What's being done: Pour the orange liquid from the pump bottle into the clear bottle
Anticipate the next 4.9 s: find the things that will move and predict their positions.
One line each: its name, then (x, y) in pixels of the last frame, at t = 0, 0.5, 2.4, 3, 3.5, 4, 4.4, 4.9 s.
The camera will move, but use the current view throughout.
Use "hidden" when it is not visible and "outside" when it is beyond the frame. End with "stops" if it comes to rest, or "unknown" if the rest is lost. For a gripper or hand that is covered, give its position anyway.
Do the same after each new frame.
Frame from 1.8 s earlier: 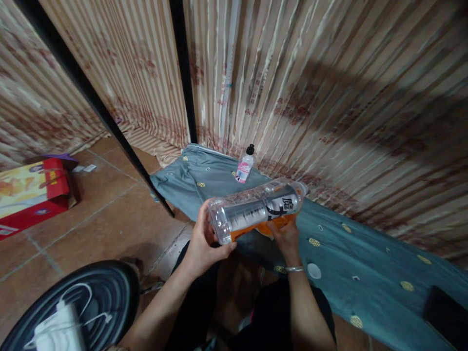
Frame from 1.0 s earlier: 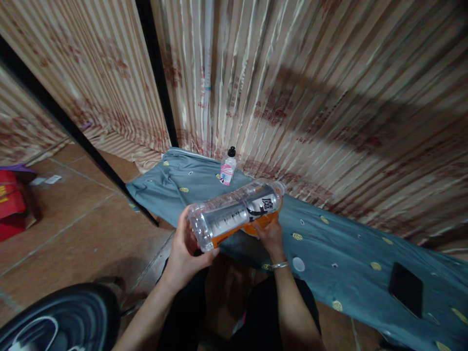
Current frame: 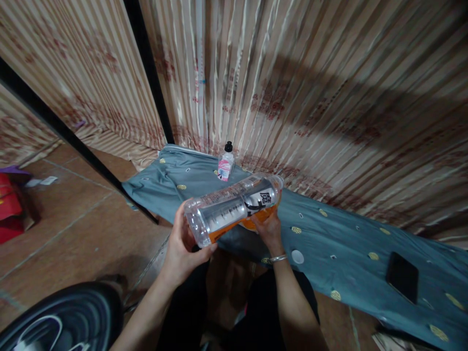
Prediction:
large clear bottle with silver label: (233, 208) (233, 208) hidden (225, 209) stops

